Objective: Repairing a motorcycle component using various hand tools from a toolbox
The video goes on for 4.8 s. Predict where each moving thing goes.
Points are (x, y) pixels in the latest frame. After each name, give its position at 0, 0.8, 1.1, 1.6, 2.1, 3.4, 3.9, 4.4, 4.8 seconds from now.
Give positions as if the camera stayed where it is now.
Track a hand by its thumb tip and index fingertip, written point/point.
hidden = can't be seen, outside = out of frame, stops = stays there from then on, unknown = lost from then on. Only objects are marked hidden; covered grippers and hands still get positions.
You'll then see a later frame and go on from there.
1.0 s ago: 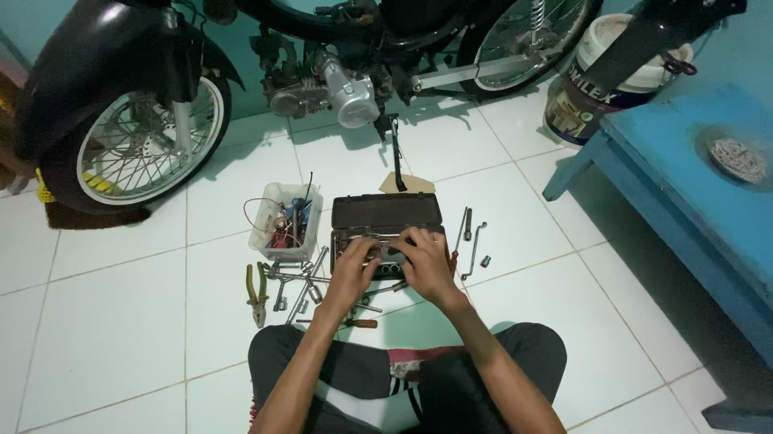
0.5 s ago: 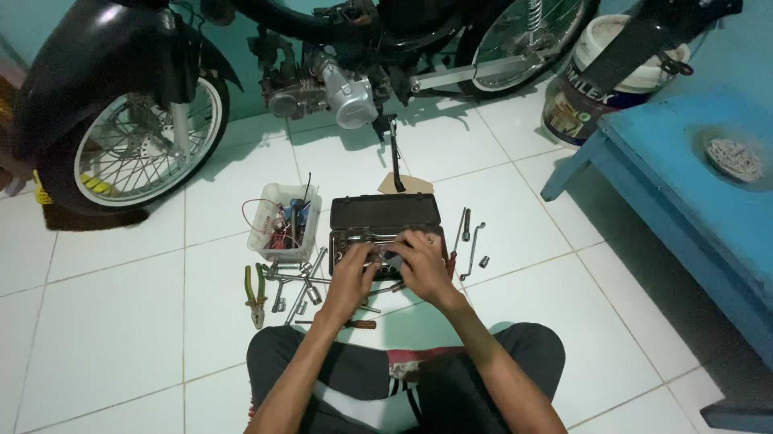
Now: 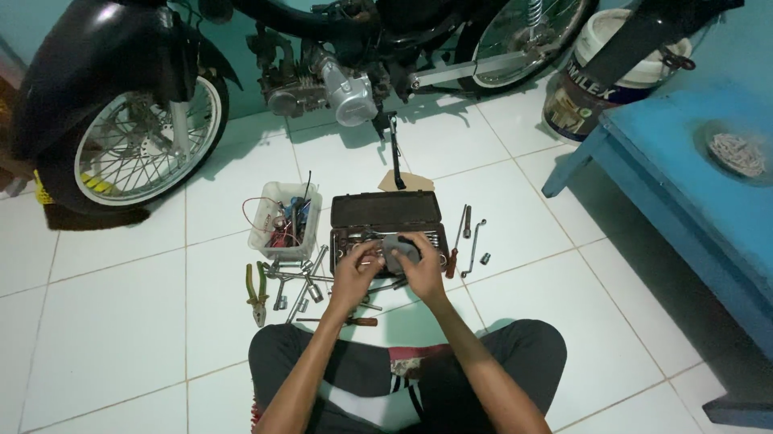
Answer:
gray and yellow cleaning cloth: (400, 252) (399, 251) (398, 256) (389, 264) (398, 265) (411, 318) stops
small chrome socket: (377, 251) (375, 251) (377, 252) (378, 259) (373, 257) (393, 278) stops
left hand: (383, 261)/(377, 242) (378, 257)/(375, 243) (383, 264)/(375, 248) (376, 271)/(380, 260) (377, 263)/(368, 252) (393, 284)/(389, 271) (394, 286)/(386, 270) (385, 281)/(382, 271) (385, 277)/(382, 267)
right hand: (393, 253)/(396, 238) (394, 249)/(401, 234) (392, 260)/(393, 244) (397, 272)/(382, 263) (391, 263)/(399, 248) (397, 281)/(397, 267) stops

